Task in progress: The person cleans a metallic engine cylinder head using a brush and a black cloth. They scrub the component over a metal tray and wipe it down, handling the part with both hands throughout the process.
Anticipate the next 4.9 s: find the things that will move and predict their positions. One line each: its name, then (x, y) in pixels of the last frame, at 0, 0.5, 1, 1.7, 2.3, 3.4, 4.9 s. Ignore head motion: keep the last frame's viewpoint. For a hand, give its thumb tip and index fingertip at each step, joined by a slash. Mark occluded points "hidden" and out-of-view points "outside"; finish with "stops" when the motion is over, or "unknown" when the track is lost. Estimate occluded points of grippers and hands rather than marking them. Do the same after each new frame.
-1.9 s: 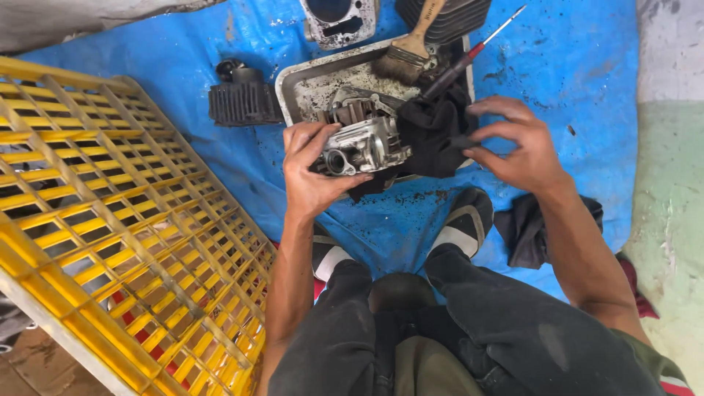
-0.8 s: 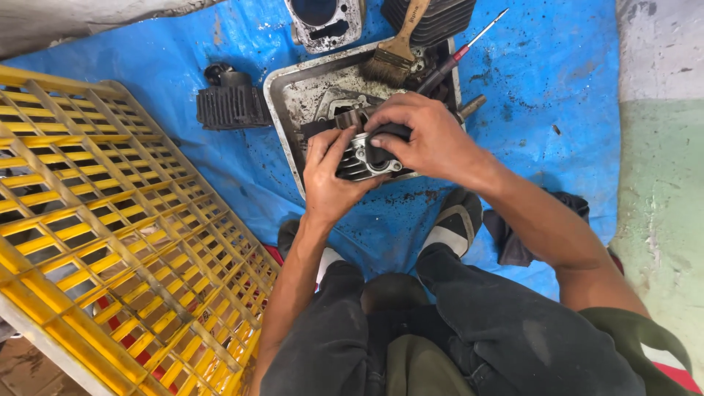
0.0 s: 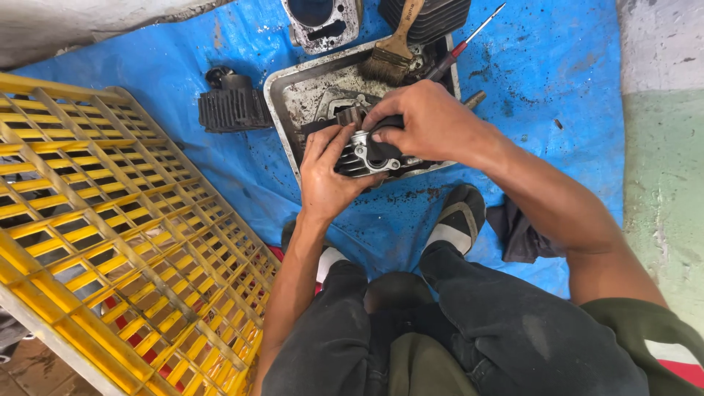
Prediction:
silver engine cylinder head: (359, 151) (368, 151) (377, 144) (373, 144) (374, 143) (354, 152) (379, 139)
black wiping cloth: (385, 136) (415, 136) (435, 125) (414, 127) (423, 114) (401, 170) (435, 124)
left hand: (379, 175)/(353, 126) (385, 174)/(337, 111) (380, 176)/(338, 111) (381, 173)/(333, 105) (383, 173)/(338, 105) (382, 168)/(292, 104) (386, 169)/(306, 105)
right hand: (376, 140)/(368, 120) (382, 132)/(373, 119) (420, 121)/(414, 102) (400, 136)/(379, 118) (398, 124)/(388, 108) (354, 138)/(337, 128) (445, 122)/(436, 112)

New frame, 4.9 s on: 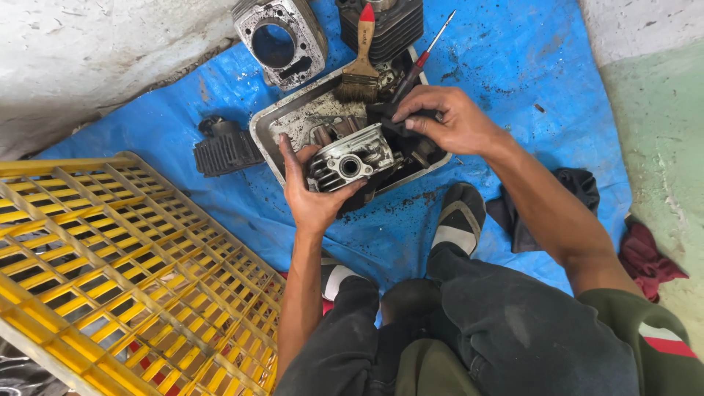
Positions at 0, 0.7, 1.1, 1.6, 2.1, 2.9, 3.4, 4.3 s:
silver engine cylinder head: (350, 154) (346, 157) (345, 157) (345, 159) (339, 161) (330, 168) (329, 169) (324, 166)
black wiping cloth: (400, 130) (391, 142) (391, 150) (394, 166) (384, 173) (366, 187) (366, 187) (353, 198)
right hand: (408, 126)/(398, 120) (393, 138)/(374, 129) (380, 143)/(365, 129) (384, 146)/(351, 138) (370, 139)/(341, 144) (354, 158)/(330, 153) (347, 160)/(326, 153) (354, 160)/(335, 156)

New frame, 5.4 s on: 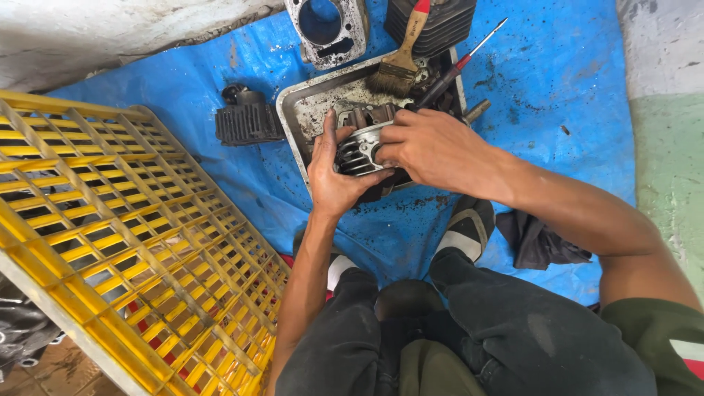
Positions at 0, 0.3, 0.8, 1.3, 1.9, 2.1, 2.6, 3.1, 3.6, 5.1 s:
silver engine cylinder head: (362, 146) (362, 145) (371, 144) (360, 143) (371, 143) (373, 140) (375, 138) (374, 144) (381, 143) (388, 145)
black wiping cloth: (385, 184) (384, 182) (397, 174) (383, 183) (397, 175) (397, 174) (398, 173) (403, 174) (417, 166) (446, 126)
left hand: (387, 172)/(327, 110) (388, 174)/(327, 109) (387, 172)/(326, 108) (385, 169)/(325, 105) (389, 170)/(329, 106) (390, 170)/(328, 104) (389, 169)/(328, 105) (389, 169)/(330, 106) (390, 170)/(335, 106) (394, 170)/(342, 114)
right hand: (401, 167)/(379, 156) (400, 167)/(377, 156) (423, 147)/(395, 141) (395, 170)/(371, 162) (406, 144)/(390, 136) (423, 161)/(395, 149) (433, 169)/(409, 155) (416, 140)/(386, 134) (447, 134)/(414, 125) (450, 120)/(435, 114)

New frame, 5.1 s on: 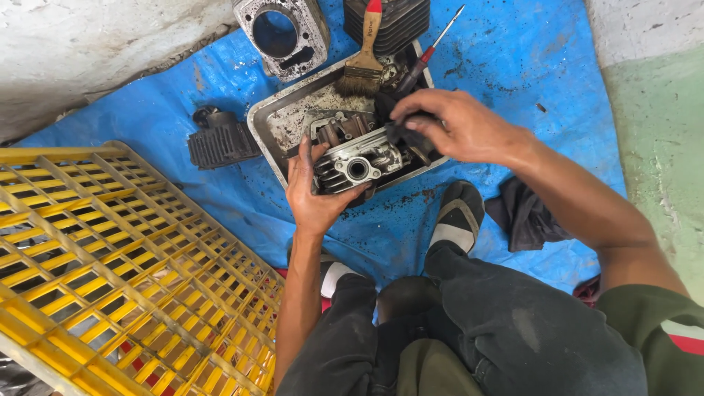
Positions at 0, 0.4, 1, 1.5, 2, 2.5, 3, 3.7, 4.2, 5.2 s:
black wiping cloth: (409, 132) (404, 141) (398, 135) (399, 145) (379, 154) (370, 161) (387, 172) (401, 149) (384, 161) (372, 183)
left hand: (366, 181)/(304, 133) (367, 181)/(304, 134) (366, 181)/(306, 135) (365, 183)/(304, 135) (364, 185)/(306, 136) (365, 186)/(312, 135) (368, 190)/(341, 148) (366, 186)/(340, 151) (370, 180)/(347, 149) (349, 170)/(329, 135)
right hand: (412, 126)/(397, 121) (397, 143)/(382, 128) (386, 141)/(380, 127) (394, 146)/(376, 133) (376, 153)/(353, 145) (369, 155)/(349, 152) (369, 168)/(352, 160) (391, 143)/(378, 134) (370, 154)/(358, 145) (377, 138)/(364, 132)

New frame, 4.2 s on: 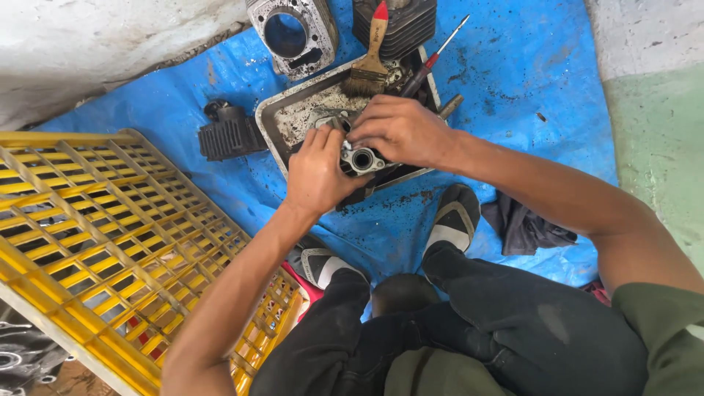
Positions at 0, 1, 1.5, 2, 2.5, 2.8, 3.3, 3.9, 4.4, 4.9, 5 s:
silver engine cylinder head: (357, 154) (348, 141) (343, 140) (347, 140) (346, 140) (343, 143) (341, 141) (345, 139) stops
black wiping cloth: (380, 154) (368, 177) (367, 174) (375, 166) (376, 164) (367, 173) (366, 174) (368, 173) (363, 178) (380, 158) (381, 156)
left hand: (366, 174)/(344, 142) (346, 164)/(326, 127) (345, 164)/(324, 126) (346, 164)/(325, 127) (348, 163)/(324, 126) (347, 163)/(324, 126) (348, 164)/(323, 124) stops
right hand: (366, 147)/(354, 137) (374, 131)/(361, 124) (376, 129)/(361, 124) (382, 120)/(360, 120) (389, 113)/(371, 112) (372, 139)/(345, 137) (373, 148)/(358, 136) (395, 146)/(377, 133) (370, 155)/(355, 136) (406, 125)/(401, 116) (402, 124)/(406, 112)

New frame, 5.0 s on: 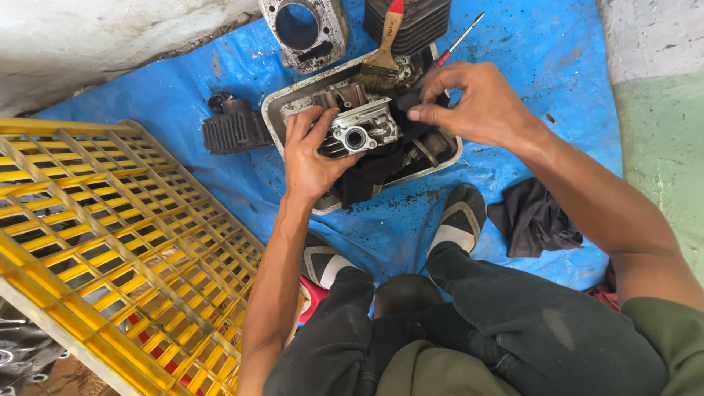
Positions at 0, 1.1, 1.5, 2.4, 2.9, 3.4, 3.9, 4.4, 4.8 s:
black wiping cloth: (394, 150) (375, 168) stops
right hand: (417, 117)/(421, 106) (383, 141)/(383, 131) (381, 137)/(380, 122) (384, 148)/(372, 132) (379, 146)/(367, 130) (381, 145)/(369, 123) (388, 140)/(375, 123) (389, 141)/(373, 124) (394, 143)/(374, 134)

